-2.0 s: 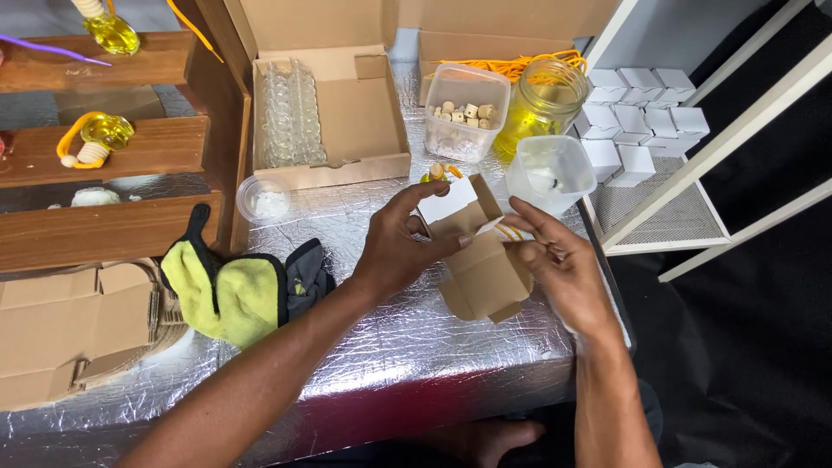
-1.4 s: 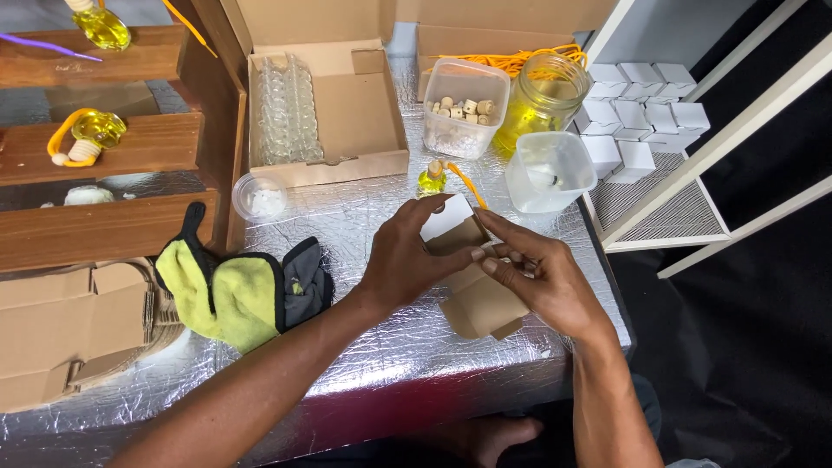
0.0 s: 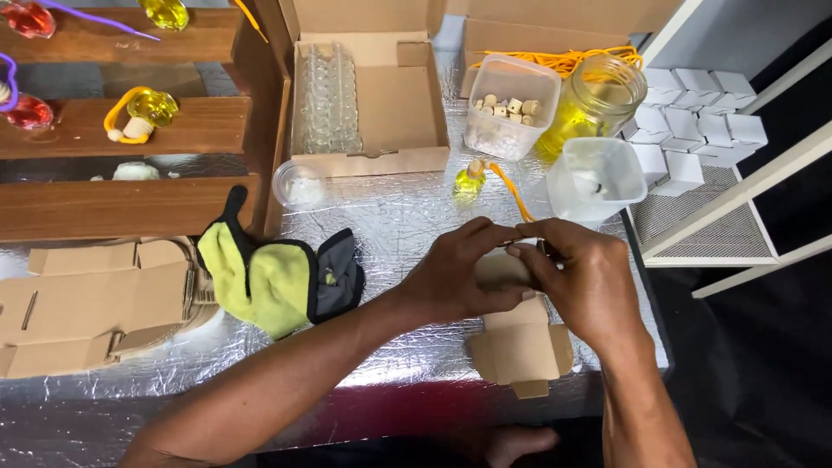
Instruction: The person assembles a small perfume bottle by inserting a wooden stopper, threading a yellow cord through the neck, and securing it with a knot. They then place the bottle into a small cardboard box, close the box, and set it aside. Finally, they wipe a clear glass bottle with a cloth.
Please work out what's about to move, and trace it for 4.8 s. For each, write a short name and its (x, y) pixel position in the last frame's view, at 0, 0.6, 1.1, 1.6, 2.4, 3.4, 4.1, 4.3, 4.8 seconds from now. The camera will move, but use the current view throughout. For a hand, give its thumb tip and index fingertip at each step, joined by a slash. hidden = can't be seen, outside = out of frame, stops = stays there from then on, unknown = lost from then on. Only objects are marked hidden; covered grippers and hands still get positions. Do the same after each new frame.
small white folding cardboard box: (515, 302) (508, 279) (501, 264) (499, 267) (489, 250) (508, 264) (502, 252) (504, 256) (481, 256)
yellow perfume bottle with cord: (469, 182) (469, 182) (469, 182) (469, 182) (469, 182) (469, 182) (522, 151) (493, 235) (472, 246)
left hand: (522, 295)/(525, 239) (511, 259)/(499, 208) (500, 244)/(486, 189) (485, 220)/(485, 182) (468, 205)/(486, 182) (476, 226)/(481, 225) (469, 214)/(476, 219) (469, 210)/(477, 216) (455, 201)/(474, 211)
right hand: (522, 247)/(514, 230) (509, 264)/(511, 225) (511, 237)/(501, 216) (503, 229)/(487, 213) (480, 277)/(497, 200) (517, 193)/(512, 155) (534, 152)/(523, 131) (515, 230)/(497, 204) (474, 225)/(467, 216)

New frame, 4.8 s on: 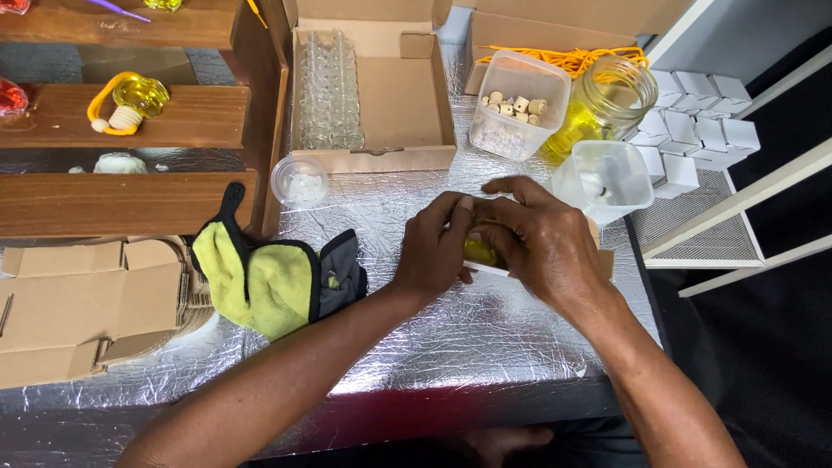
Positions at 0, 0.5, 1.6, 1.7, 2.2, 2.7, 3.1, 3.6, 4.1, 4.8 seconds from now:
small white folding cardboard box: (489, 257) (512, 250) (488, 250) (487, 251) (493, 237) (501, 235) (491, 231) (493, 228) (497, 226) (505, 230)
right hand: (484, 226)/(476, 217) (551, 220)/(538, 195) (501, 239)/(485, 234) (505, 232)/(487, 222) (518, 234)/(506, 220) (533, 242)/(519, 235) (500, 236)/(487, 232) (483, 252)/(475, 231) (478, 255)/(468, 260) (614, 248)/(655, 219)

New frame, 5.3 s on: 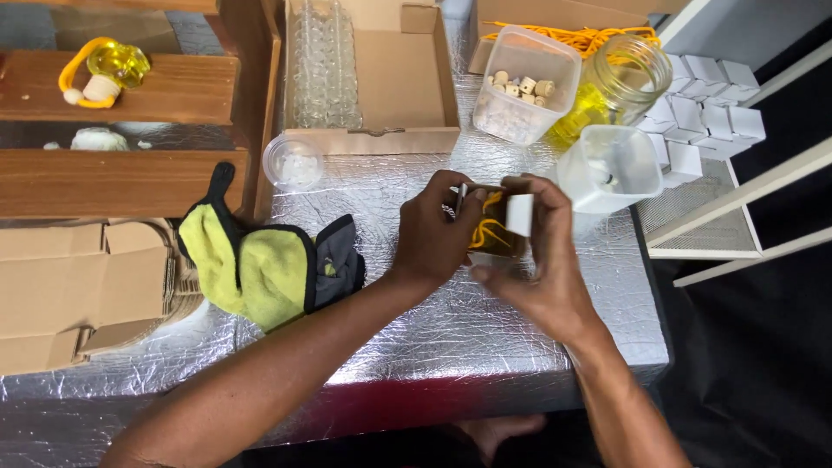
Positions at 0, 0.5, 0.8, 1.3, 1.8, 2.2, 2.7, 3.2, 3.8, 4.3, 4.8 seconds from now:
small white folding cardboard box: (504, 224) (496, 202) (500, 207) (492, 210) (493, 205) (487, 207) (484, 199) (501, 207) stops
yellow perfume bottle with cord: (485, 231) (472, 215) (476, 218) (475, 220) (475, 219) (473, 221) hidden hidden hidden hidden hidden
left hand: (478, 192)/(472, 190) (455, 176)/(459, 176) (465, 182)/(468, 179) (469, 183)/(470, 179) (468, 182)/(471, 177) (465, 183)/(467, 177) (450, 166)/(465, 161) (499, 213)/(487, 161) (507, 220)/(488, 192) (476, 179)/(494, 175) (476, 176)/(492, 177)
right hand: (474, 272)/(524, 179) (458, 266)/(508, 162) (462, 258)/(506, 171) (472, 256)/(499, 167) (486, 243)/(504, 162) (466, 249)/(491, 160) (482, 237)/(488, 157) (509, 195)/(503, 153) (508, 195)/(503, 153) (512, 197)/(503, 164) (512, 195)/(496, 175)

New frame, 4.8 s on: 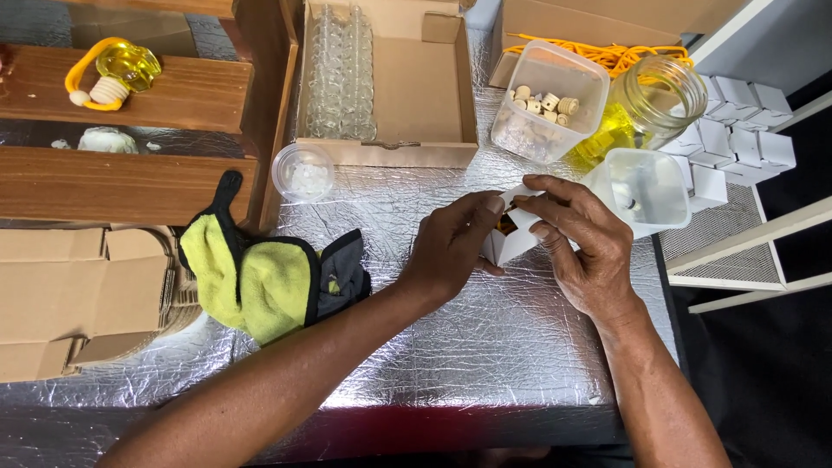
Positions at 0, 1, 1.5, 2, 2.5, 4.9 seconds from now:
small white folding cardboard box: (515, 227) (516, 231) (514, 231) (514, 228) (529, 231) (571, 239)
left hand: (495, 198)/(510, 198) (499, 204)/(512, 199) (500, 203)/(511, 198) (536, 244)/(521, 201) (525, 229)/(515, 201) outside
right hand: (533, 222)/(516, 199) (533, 224)/(519, 200) (530, 224)/(516, 200) (527, 229)/(520, 190) (535, 216)/(536, 184) (540, 251)/(577, 184)

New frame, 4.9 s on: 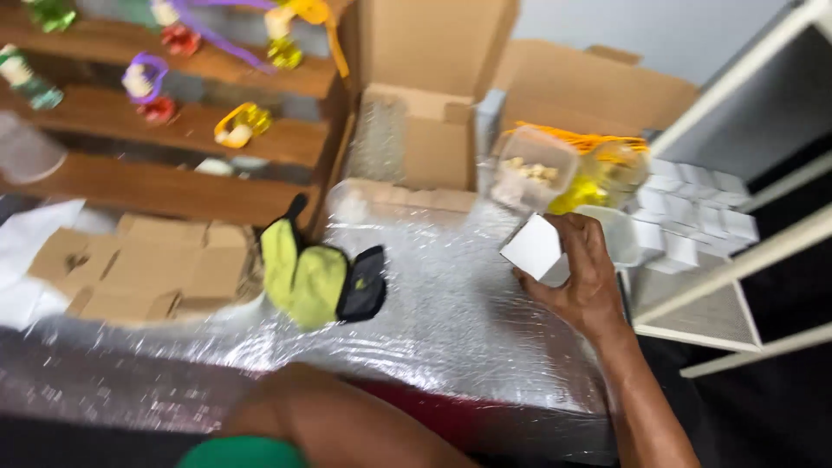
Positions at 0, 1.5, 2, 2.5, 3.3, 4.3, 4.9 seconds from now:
small white folding cardboard box: (537, 250) (713, 258) (704, 255) stops
green and gray cloth: (318, 277) (318, 277) (318, 277) (318, 277) (318, 277) (366, 274) (416, 274)
left hand: outside (557, 291)/(518, 295) (559, 287)/(518, 292) (557, 274)/(545, 298) (532, 226)/(517, 232) (552, 328)/(548, 336) (404, 118)/(399, 113)
right hand: (522, 270)/(548, 219) (695, 268)/(714, 277) (706, 273)/(715, 273) (779, 314)/(797, 309) (417, 284)/(398, 273) (399, 250)/(411, 260) (450, 252)/(441, 214)

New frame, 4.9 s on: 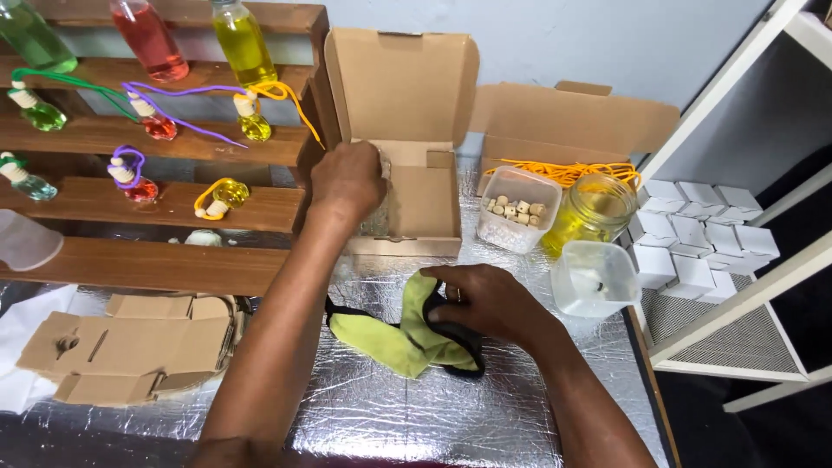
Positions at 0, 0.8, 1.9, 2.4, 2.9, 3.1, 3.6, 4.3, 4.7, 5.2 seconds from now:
green and gray cloth: (410, 334) (414, 334) (427, 322) (432, 324) (434, 320) (438, 316) (439, 318) (459, 303) (451, 304) (440, 288)
small clear glass bottle: hidden hidden (426, 257) (444, 264) (440, 260) (447, 259) (444, 265) hidden hidden hidden
left hand: (382, 182)/(376, 177) (379, 146)/(377, 141) (430, 253)/(434, 256) (450, 264)/(447, 255) (443, 259)/(445, 253) (446, 260)/(447, 256) (441, 265)/(444, 260) (464, 310)/(461, 255) (440, 276)/(439, 278) (454, 291)/(458, 279)
right hand: (436, 313)/(424, 273) (436, 295)/(434, 298) (438, 265)/(433, 234) (450, 251)/(448, 254) (440, 269)/(442, 245) (458, 252)/(453, 247) (447, 255)/(444, 253) (477, 246)/(474, 256) (475, 245)/(471, 249) (461, 262)/(463, 266)

